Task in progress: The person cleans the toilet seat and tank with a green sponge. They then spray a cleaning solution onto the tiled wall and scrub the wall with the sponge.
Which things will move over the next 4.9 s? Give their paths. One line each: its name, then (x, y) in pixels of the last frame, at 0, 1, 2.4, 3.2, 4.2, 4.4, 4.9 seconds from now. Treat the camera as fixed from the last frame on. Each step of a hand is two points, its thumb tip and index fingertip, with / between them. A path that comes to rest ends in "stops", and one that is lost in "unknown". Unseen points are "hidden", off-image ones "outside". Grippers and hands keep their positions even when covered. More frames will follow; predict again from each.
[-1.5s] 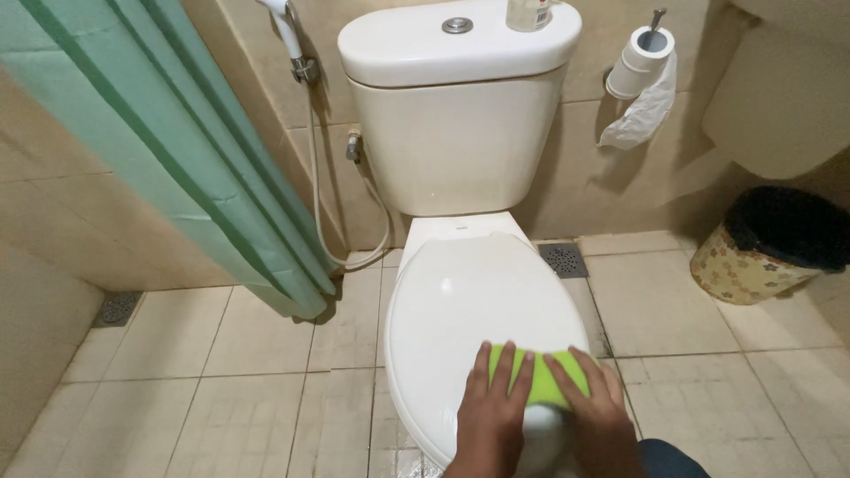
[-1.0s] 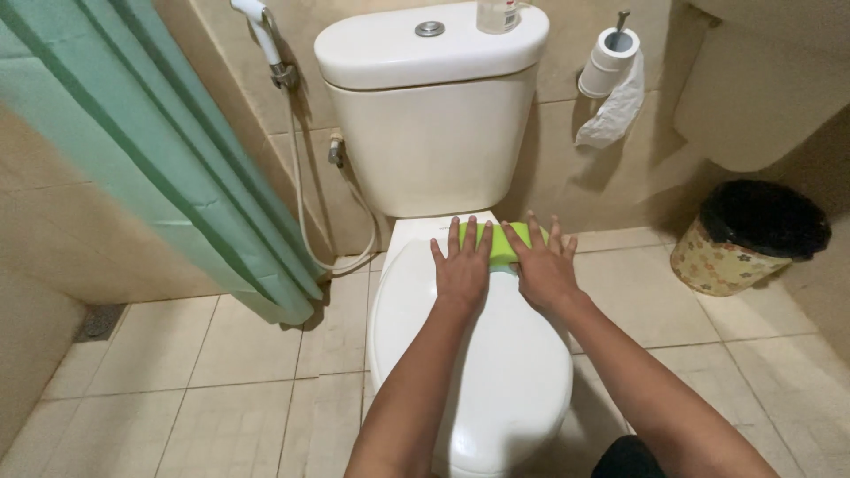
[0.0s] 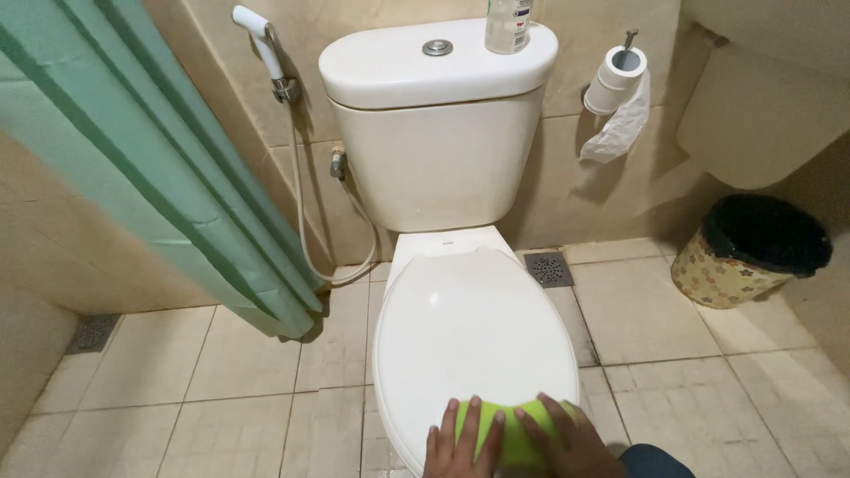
green sponge: (515, 433) (440, 236) (479, 223) (438, 122) hidden hidden hidden
left hand: (502, 449)/(499, 415) (430, 256)/(431, 227) (468, 264)/(454, 207) (444, 201)/(394, 96) unknown
right hand: (527, 464)/(520, 412) (472, 250)/(459, 226) (519, 234)/(510, 220) (500, 181)/(474, 67) unknown

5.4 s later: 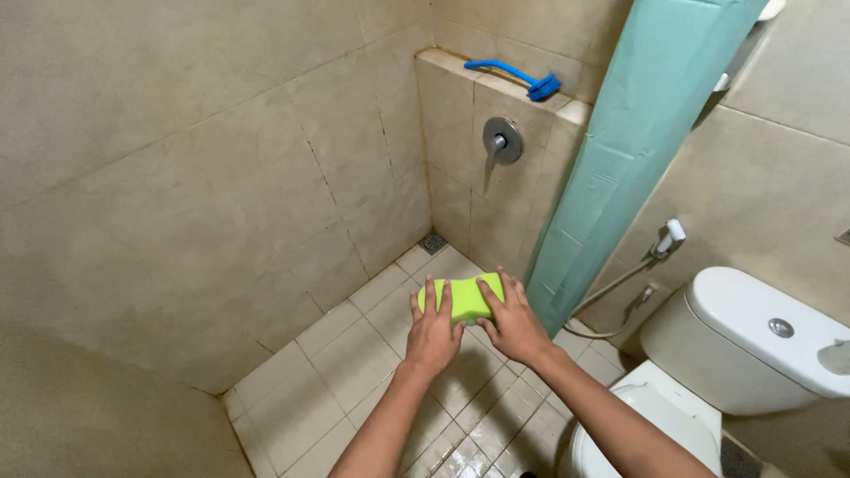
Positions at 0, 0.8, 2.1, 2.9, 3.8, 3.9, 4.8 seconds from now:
green sponge: (462, 297) (479, 294) (714, 374) (762, 379) (763, 379) (766, 380) (794, 388)
left hand: (462, 328)/(446, 283) (477, 326)/(462, 280) (666, 400)/(693, 346) (715, 402)/(749, 355) (716, 398)/(753, 362) (721, 404)/(759, 363) (745, 409)/(774, 368)
right hand: (479, 322)/(479, 279) (495, 317)/(495, 276) (720, 413)/(754, 368) (765, 421)/(800, 382) (760, 420)/(804, 388) (763, 423)/(808, 390) (806, 437)/(835, 389)

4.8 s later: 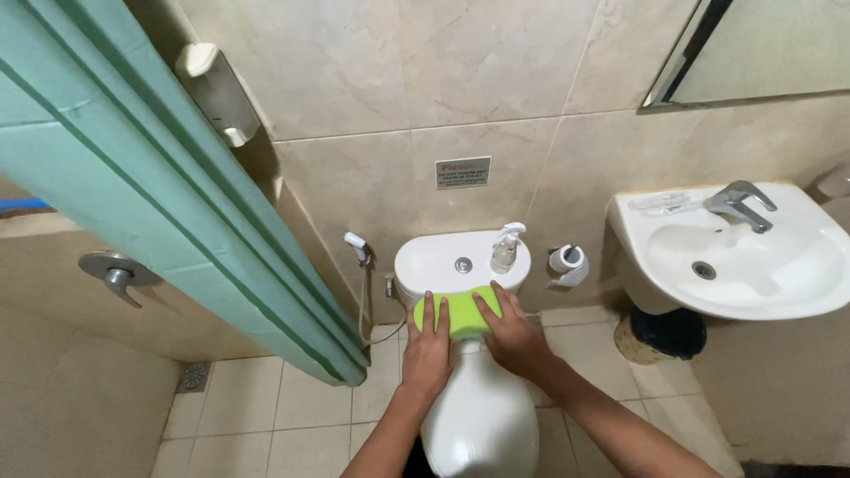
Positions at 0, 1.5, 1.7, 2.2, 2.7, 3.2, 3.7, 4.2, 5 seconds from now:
green sponge: (457, 313) (445, 266) (448, 267) (444, 253) (447, 254) (437, 262) stops
clear spray bottle with white trigger: (505, 250) (505, 250) (505, 250) (505, 250) (505, 250) (505, 250) (510, 250) (494, 229) (468, 227)
left hand: (449, 348)/(443, 305) (422, 293)/(431, 261) (431, 287)/(432, 258) (441, 265)/(436, 230) (452, 267)/(446, 235) (490, 275)/(484, 242) (479, 265)/(470, 231) (502, 258)/(477, 221) (476, 256)/(452, 223)
right hand: (485, 339)/(476, 294) (470, 284)/(462, 256) (469, 287)/(465, 256) (473, 264)/(472, 233) (499, 244)/(500, 222) (510, 252)/(516, 220) (521, 230)/(522, 221) (508, 199)/(508, 191) (453, 208)/(460, 203)

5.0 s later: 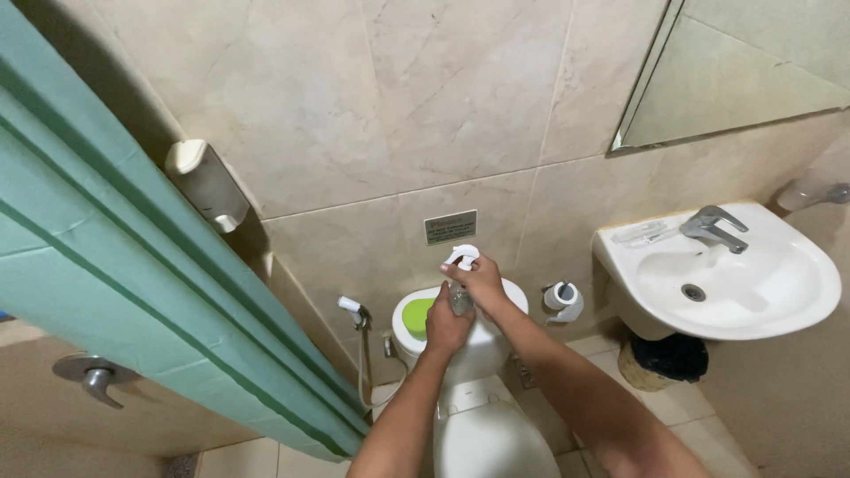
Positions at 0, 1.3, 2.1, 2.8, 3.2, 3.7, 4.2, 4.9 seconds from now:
clear spray bottle with white trigger: (461, 283) (488, 360) (460, 411) (450, 396) (596, 453) outside outside hidden
left hand: (473, 312)/(444, 280) (498, 387)/(489, 342) (480, 418)/(474, 367) (469, 407)/(464, 354) (589, 460)/(593, 402) outside outside unknown
right hand: (444, 268)/(450, 261) (486, 331)/(481, 315) (470, 374)/(461, 346) (458, 358)/(450, 330) (608, 410)/(600, 373) outside outside unknown

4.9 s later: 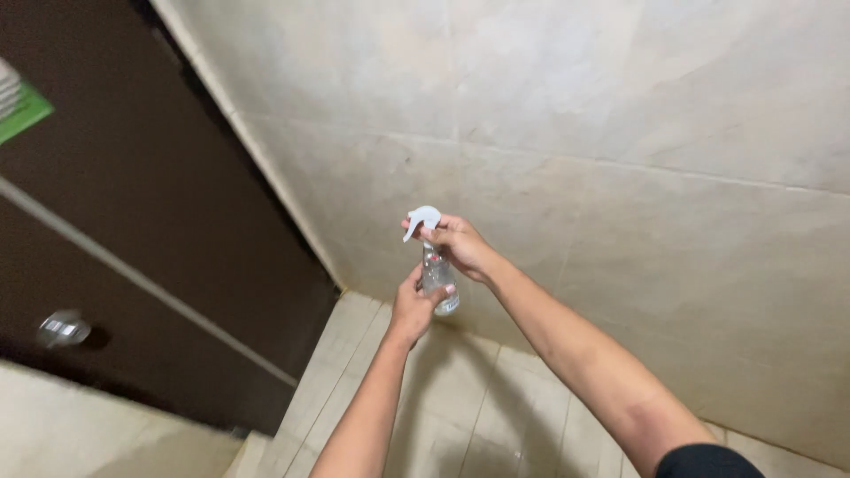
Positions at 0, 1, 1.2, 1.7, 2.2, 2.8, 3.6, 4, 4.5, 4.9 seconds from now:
clear spray bottle with white trigger: (436, 263) (627, 283) (627, 288) (621, 290) (596, 279) (476, 254) (455, 282) (502, 266) (567, 296) (630, 294)
left hand: (450, 285)/(437, 256) (629, 320)/(632, 286) (633, 324)/(623, 280) (608, 325)/(609, 279) (598, 317)/(592, 275) (490, 282)/(484, 267) (468, 309)/(465, 288) (513, 300)/(513, 279) (569, 333)/(577, 306) (626, 332)/(630, 308)
right hand: (423, 231)/(410, 223) (639, 242)/(627, 226) (639, 248)/(630, 234) (648, 257)/(650, 234) (614, 248)/(619, 225) (470, 238)/(469, 203) (447, 271)/(451, 234) (496, 254)/(506, 215) (565, 281)/(576, 246) (649, 268)/(663, 233)

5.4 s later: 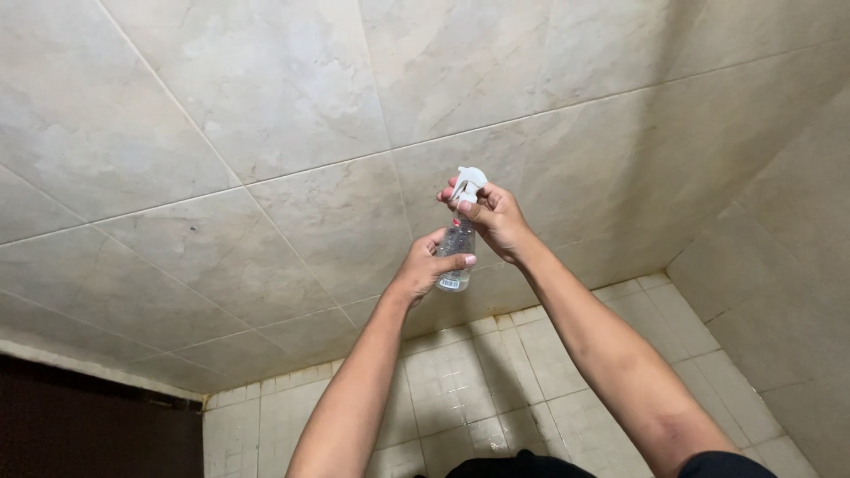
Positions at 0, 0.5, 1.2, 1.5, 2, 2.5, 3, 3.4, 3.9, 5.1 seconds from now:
clear spray bottle with white trigger: (461, 232) (504, 221) (563, 215) (583, 214) (612, 226) (652, 236) (641, 237) (592, 221) (453, 229) (503, 220)
left hand: (472, 259)/(468, 240) (516, 250)/(511, 234) (569, 242)/(565, 228) (588, 241)/(585, 226) (614, 255)/(612, 238) (653, 266)/(656, 250) (640, 267)/(643, 250) (596, 251)/(598, 231) (467, 253)/(463, 234) (511, 246)/(511, 227)
right hand: (461, 203)/(452, 183) (506, 193)/(499, 162) (570, 188)/(566, 160) (592, 186)/(589, 158) (625, 200)/(623, 173) (664, 210)/(668, 181) (655, 211)/(657, 184) (599, 193)/(599, 164) (450, 202)/(443, 172) (503, 195)/(499, 165)

